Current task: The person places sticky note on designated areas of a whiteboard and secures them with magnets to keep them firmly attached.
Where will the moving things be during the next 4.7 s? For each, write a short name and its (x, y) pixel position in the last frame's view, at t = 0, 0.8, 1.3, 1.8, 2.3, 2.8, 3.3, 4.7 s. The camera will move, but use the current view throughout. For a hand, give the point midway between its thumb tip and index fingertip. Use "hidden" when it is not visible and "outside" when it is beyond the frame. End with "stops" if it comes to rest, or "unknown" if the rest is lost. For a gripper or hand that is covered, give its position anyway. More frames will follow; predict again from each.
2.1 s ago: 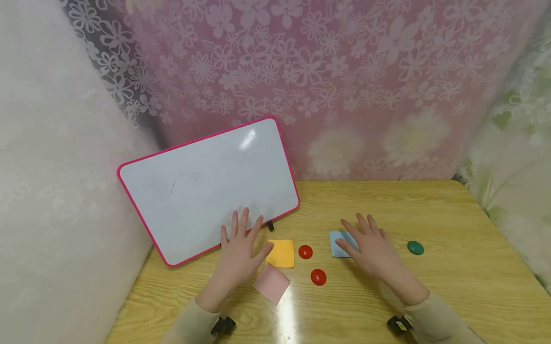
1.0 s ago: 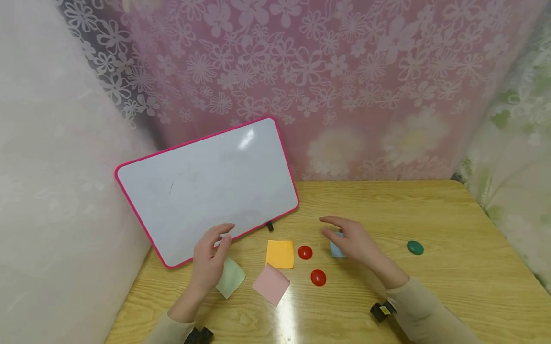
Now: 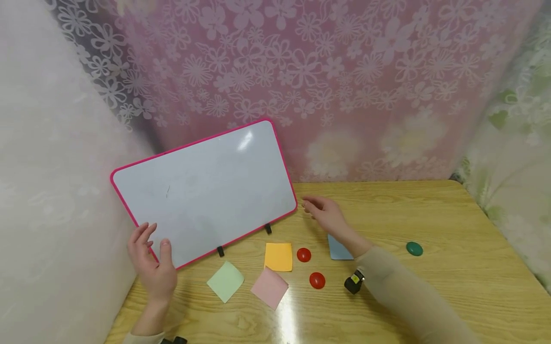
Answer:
pink-framed whiteboard: (210, 194) (210, 194) (210, 194) (210, 193) (210, 195) (212, 195) (220, 191) (262, 183)
left hand: (166, 232) (154, 233) (152, 235) (155, 241) (157, 242) (158, 243) (165, 237) (203, 218)
right hand: (308, 200) (298, 179) (296, 177) (295, 180) (295, 181) (297, 182) (304, 183) (344, 187)

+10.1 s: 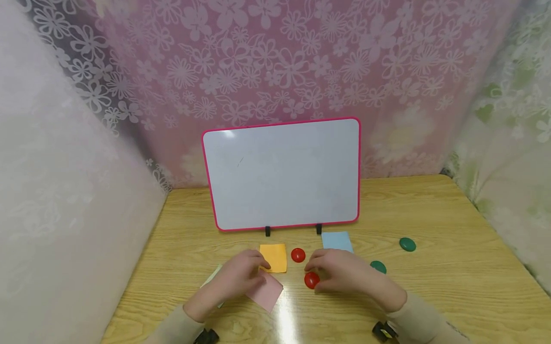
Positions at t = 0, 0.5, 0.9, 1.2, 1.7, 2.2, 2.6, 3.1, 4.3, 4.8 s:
pink sticky note: (265, 290) (265, 290) (265, 290) (265, 289) (264, 291) (267, 292) (269, 292) (266, 290) (270, 276) (268, 269)
round red magnet: (312, 280) (312, 280) (312, 280) (311, 280) (311, 281) (312, 281) (312, 280) (312, 281) (314, 278) (316, 266)
left hand: (272, 272) (272, 271) (271, 271) (271, 271) (271, 273) (273, 272) (274, 271) (273, 270) (273, 259) (269, 251)
right hand: (316, 280) (316, 283) (316, 282) (316, 283) (316, 283) (316, 284) (316, 282) (316, 283) (318, 279) (318, 268)

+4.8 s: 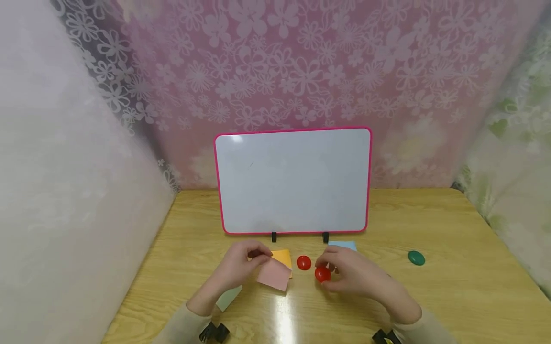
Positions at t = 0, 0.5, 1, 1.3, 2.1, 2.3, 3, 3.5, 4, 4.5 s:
pink sticky note: (275, 274) (271, 260) (265, 251) (264, 245) (258, 231) (257, 228) (257, 220) (256, 215) (255, 212) (256, 209)
round red magnet: (323, 274) (321, 257) (310, 252) (304, 248) (293, 232) (289, 229) (281, 214) (277, 205) (274, 202) (270, 201)
left hand: (276, 256) (270, 242) (264, 236) (259, 229) (254, 217) (252, 215) (252, 207) (251, 202) (250, 199) (252, 196)
right hand: (325, 276) (323, 260) (312, 254) (307, 251) (297, 235) (293, 231) (286, 216) (281, 207) (277, 204) (274, 204)

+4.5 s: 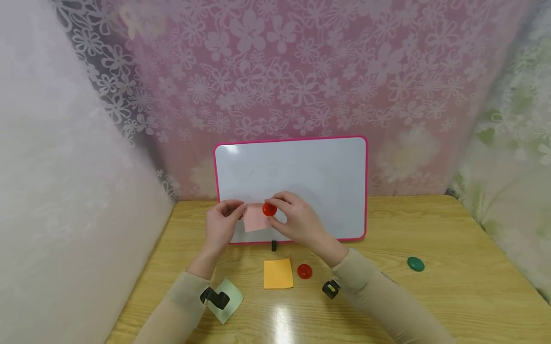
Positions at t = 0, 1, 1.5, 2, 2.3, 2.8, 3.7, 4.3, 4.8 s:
pink sticky note: (256, 217) (252, 209) (253, 201) (255, 190) (254, 182) (246, 169) stops
round red magnet: (269, 208) (267, 202) (263, 192) (262, 180) (259, 171) (252, 158) (248, 156) stops
left hand: (251, 204) (249, 195) (249, 188) (250, 177) (250, 168) (241, 155) stops
right hand: (273, 211) (271, 205) (267, 195) (266, 182) (263, 172) (256, 159) (252, 157) stops

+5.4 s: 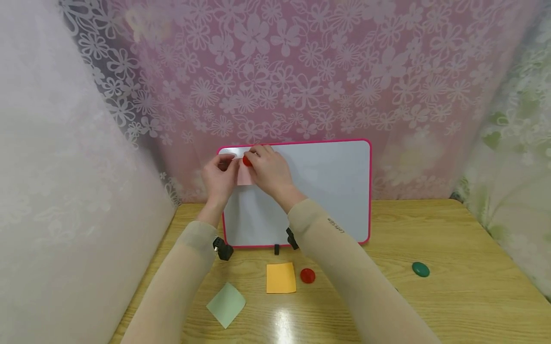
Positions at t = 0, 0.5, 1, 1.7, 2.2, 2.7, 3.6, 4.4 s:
left hand: (243, 157) (243, 158) (242, 169) (262, 221) (255, 256) (249, 278) (245, 290) (245, 294)
right hand: (253, 161) (257, 162) (270, 170) (290, 215) (301, 251) (314, 270) (314, 275) (312, 276)

